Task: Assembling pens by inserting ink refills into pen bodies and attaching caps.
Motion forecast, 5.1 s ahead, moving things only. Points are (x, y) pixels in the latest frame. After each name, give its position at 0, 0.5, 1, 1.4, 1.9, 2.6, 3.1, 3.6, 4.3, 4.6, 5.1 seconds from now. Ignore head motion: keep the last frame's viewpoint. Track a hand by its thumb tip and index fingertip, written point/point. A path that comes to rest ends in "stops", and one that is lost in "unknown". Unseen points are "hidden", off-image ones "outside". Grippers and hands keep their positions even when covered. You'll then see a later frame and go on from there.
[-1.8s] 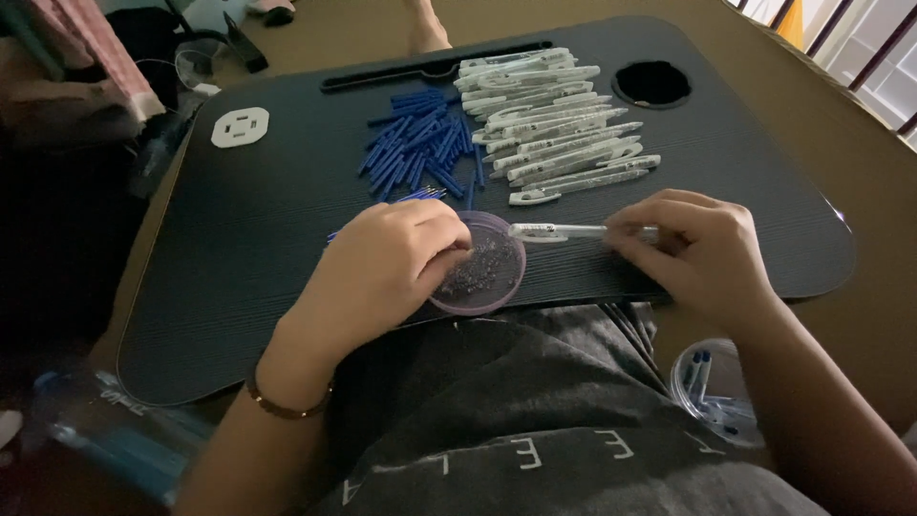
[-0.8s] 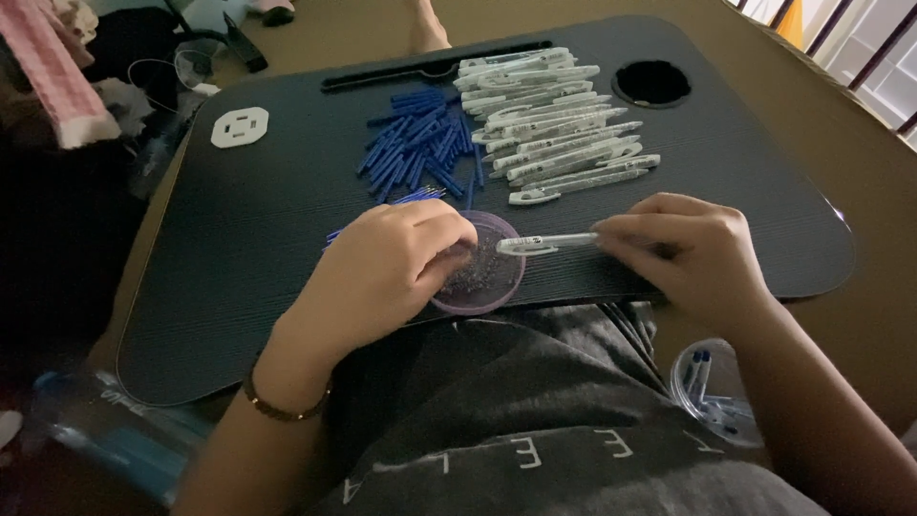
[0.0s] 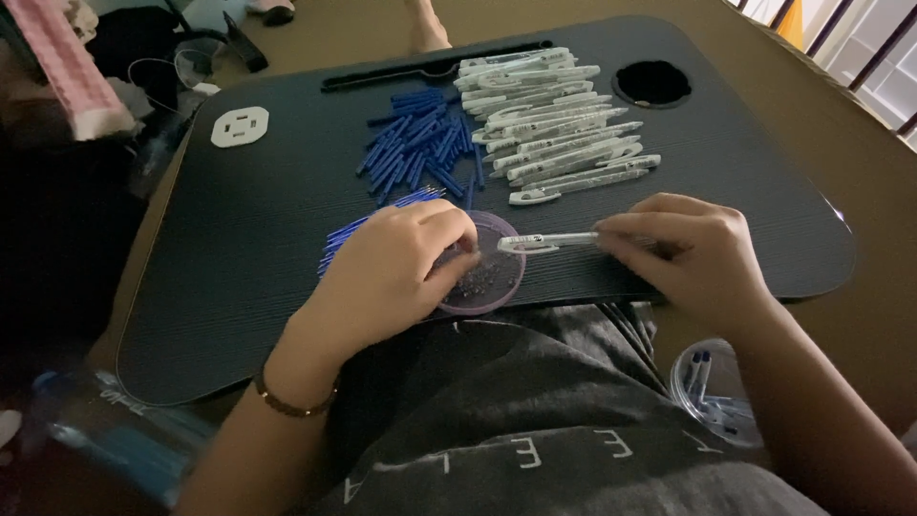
clear white pen body: (570, 241) (571, 241) (572, 239) (576, 231) (574, 235) (612, 183) (610, 188) (588, 215) (570, 239) stops
left hand: (471, 259)/(469, 251) (468, 254)/(473, 244) (477, 251)/(487, 240) (477, 236)/(491, 220) (491, 247)/(506, 192) (410, 219)/(413, 207) (368, 253)/(365, 247) (365, 227)/(357, 222) (427, 266)/(419, 269) (415, 260)/(407, 252) (414, 252)/(414, 254)
right hand: (611, 245)/(607, 236) (610, 248)/(603, 238) (608, 248)/(603, 237) (610, 248)/(608, 237) (609, 250)/(602, 241) (626, 229)/(622, 213) (622, 231)/(621, 217) (617, 239)/(616, 226) (608, 251)/(606, 243) (610, 247)/(607, 241) (613, 246)/(606, 235)

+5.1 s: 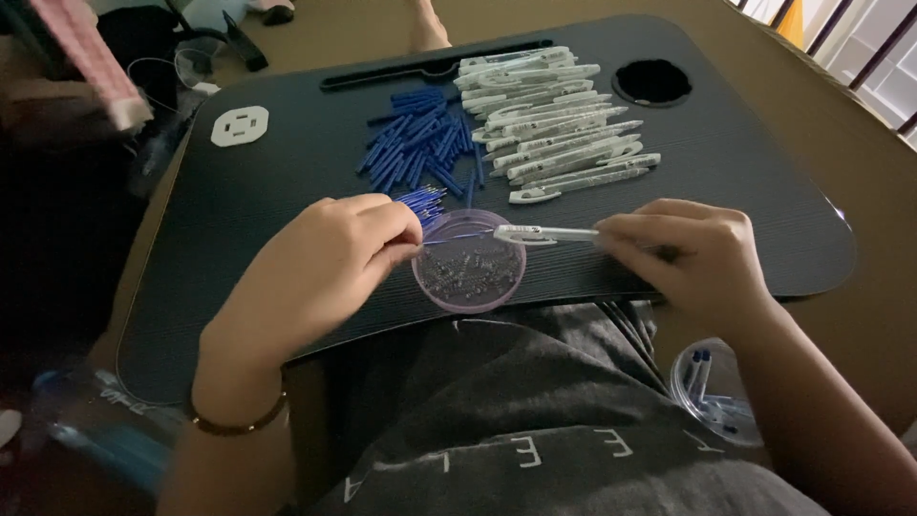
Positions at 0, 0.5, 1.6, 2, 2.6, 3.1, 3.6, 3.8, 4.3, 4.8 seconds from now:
clear white pen body: (570, 234) (568, 243) (625, 176) (619, 176) (616, 179) (612, 181) (609, 181) (611, 182) (609, 183) (605, 196)
thin blue ink refill: (437, 241) (479, 248) hidden hidden hidden hidden hidden hidden hidden hidden
blue pen cap: hidden hidden hidden hidden hidden hidden hidden hidden (298, 217) (314, 146)
bunch of blue pen caps: (415, 139) (415, 139) (415, 139) (424, 147) (423, 150) (414, 164) stops
left hand: (412, 251)/(413, 253) (444, 255)/(455, 252) (434, 106)/(422, 74) (444, 111)/(426, 87) (413, 143)/(410, 107) (389, 173)/(400, 144) (329, 173)/(349, 147) (303, 219)/(317, 196) (281, 227)/(281, 225) (290, 184)/(282, 174)
right hand: (612, 245)/(606, 234) (608, 247)/(602, 239) (629, 222)/(630, 204) (627, 224)/(628, 204) (627, 224)/(626, 207) (625, 224)/(625, 208) (623, 225)/(621, 209) (622, 225)/(626, 209) stops

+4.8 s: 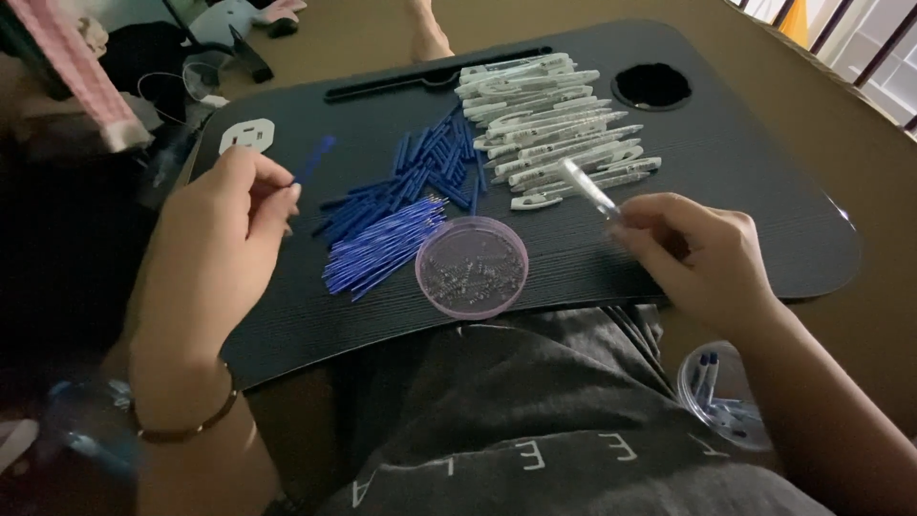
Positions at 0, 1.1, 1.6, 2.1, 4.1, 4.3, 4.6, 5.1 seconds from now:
clear white pen body: (602, 202) (547, 263) (553, 271) (565, 328) (773, 424) hidden hidden hidden
blue pen cap: (314, 161) (440, 260) (435, 267) (453, 326) (713, 416) hidden hidden hidden
left hand: (291, 198)/(283, 188) (408, 281)/(409, 265) (411, 285)/(416, 264) (443, 345)/(452, 318) (434, 378)/(443, 319) (427, 352)/(429, 311) (410, 327)/(409, 287) (391, 307)/(393, 277)
right hand: (624, 233)/(624, 221) (617, 270)/(616, 261) (645, 277)/(651, 270) (681, 321)/(703, 354) unknown

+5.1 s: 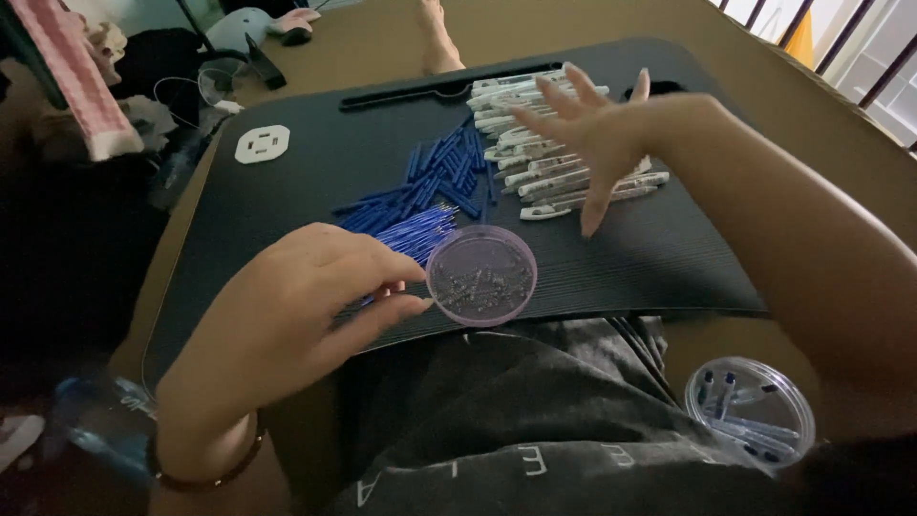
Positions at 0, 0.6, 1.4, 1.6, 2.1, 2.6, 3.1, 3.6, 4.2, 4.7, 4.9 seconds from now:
clear white pen body: (590, 201) (620, 222) (643, 248) (645, 258) (616, 254) (585, 270) (580, 274) (586, 287) (631, 231) (674, 199) (666, 201)
bunch of white pen bodies: (565, 162) (580, 175) (599, 185) stops
left hand: (415, 314)/(417, 285) (417, 310)/(413, 281) (443, 305)/(437, 291) (461, 299)/(462, 290) (470, 288)/(460, 288) (479, 280)/(476, 282) (483, 284)/(479, 286) (505, 298)/(504, 302) (462, 266)/(446, 268) (378, 306)/(376, 300) (376, 302)/(371, 304)
right hand: (596, 240)/(515, 113) (641, 245)/(525, 147) (707, 250)/(686, 234) (703, 262)/(692, 250) (645, 268)/(646, 257) (625, 268)/(612, 262) (624, 270)/(608, 264) (621, 284)/(610, 274) (643, 263)/(642, 252) (647, 251)/(651, 240) (647, 255)/(649, 241)

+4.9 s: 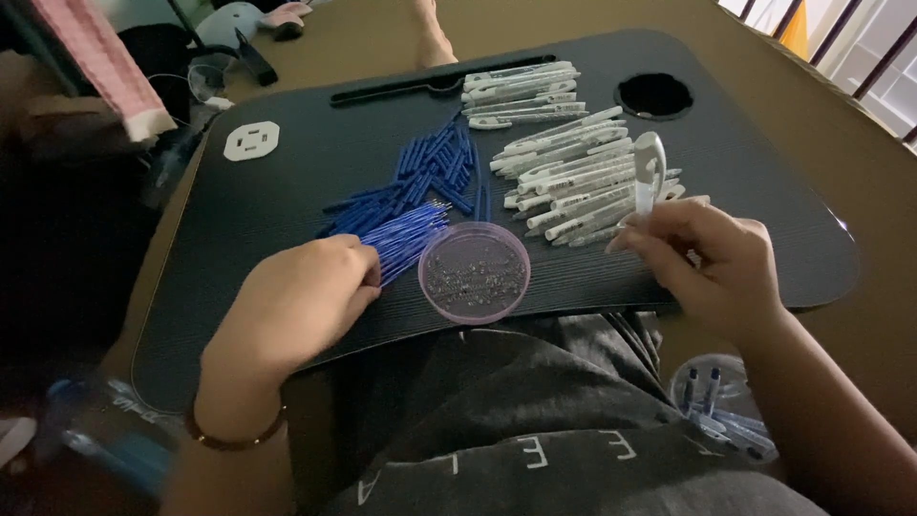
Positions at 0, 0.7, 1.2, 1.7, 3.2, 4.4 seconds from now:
clear white pen body: (646, 189) (575, 242) (573, 248) (589, 234) (574, 247) (561, 268)
thin blue ink refill: hidden (418, 252) (437, 269) (467, 210) hidden hidden
blue pen cap: hidden hidden hidden hidden (447, 254) (463, 283)
left hand: (363, 296)/(359, 298) (365, 284)/(357, 288) (371, 299)/(370, 301) (348, 213)/(350, 160) (406, 275)/(400, 269) (427, 300)/(420, 298)
right hand: (633, 246)/(635, 232) (614, 252)/(608, 239) (612, 257)/(604, 244) (618, 252)/(614, 239) (612, 257)/(607, 246) (607, 262)/(602, 256)

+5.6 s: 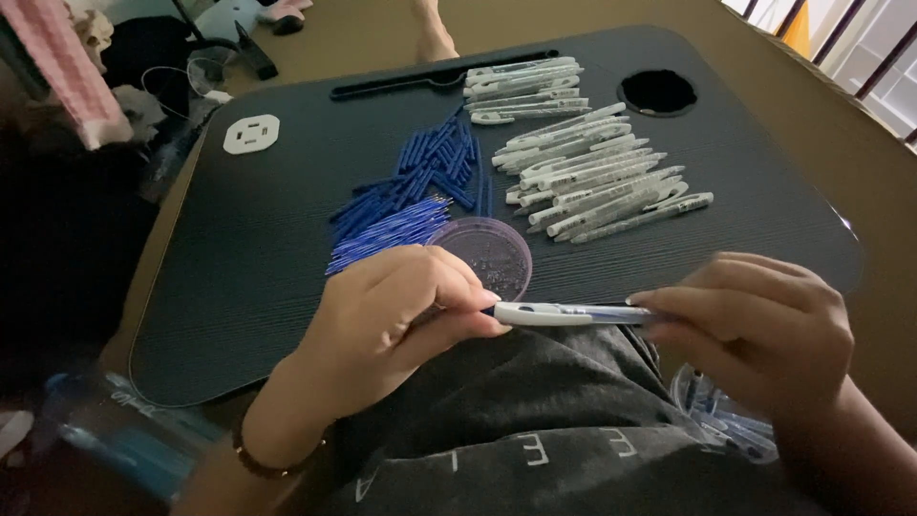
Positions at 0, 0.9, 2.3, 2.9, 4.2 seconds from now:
clear white pen body: (576, 314) (594, 333) hidden hidden hidden
clear white pen body: (643, 218) (643, 218) (643, 218) (643, 218) (621, 224)
left hand: (495, 335)/(483, 312) (506, 320)/(483, 326) (466, 312)/(453, 300) (468, 313)/(451, 303) (460, 286)/(453, 278)
right hand: (654, 319)/(653, 310) (690, 361)/(697, 358) (782, 331)/(750, 312) (677, 260)/(648, 215) (655, 251)/(644, 229)

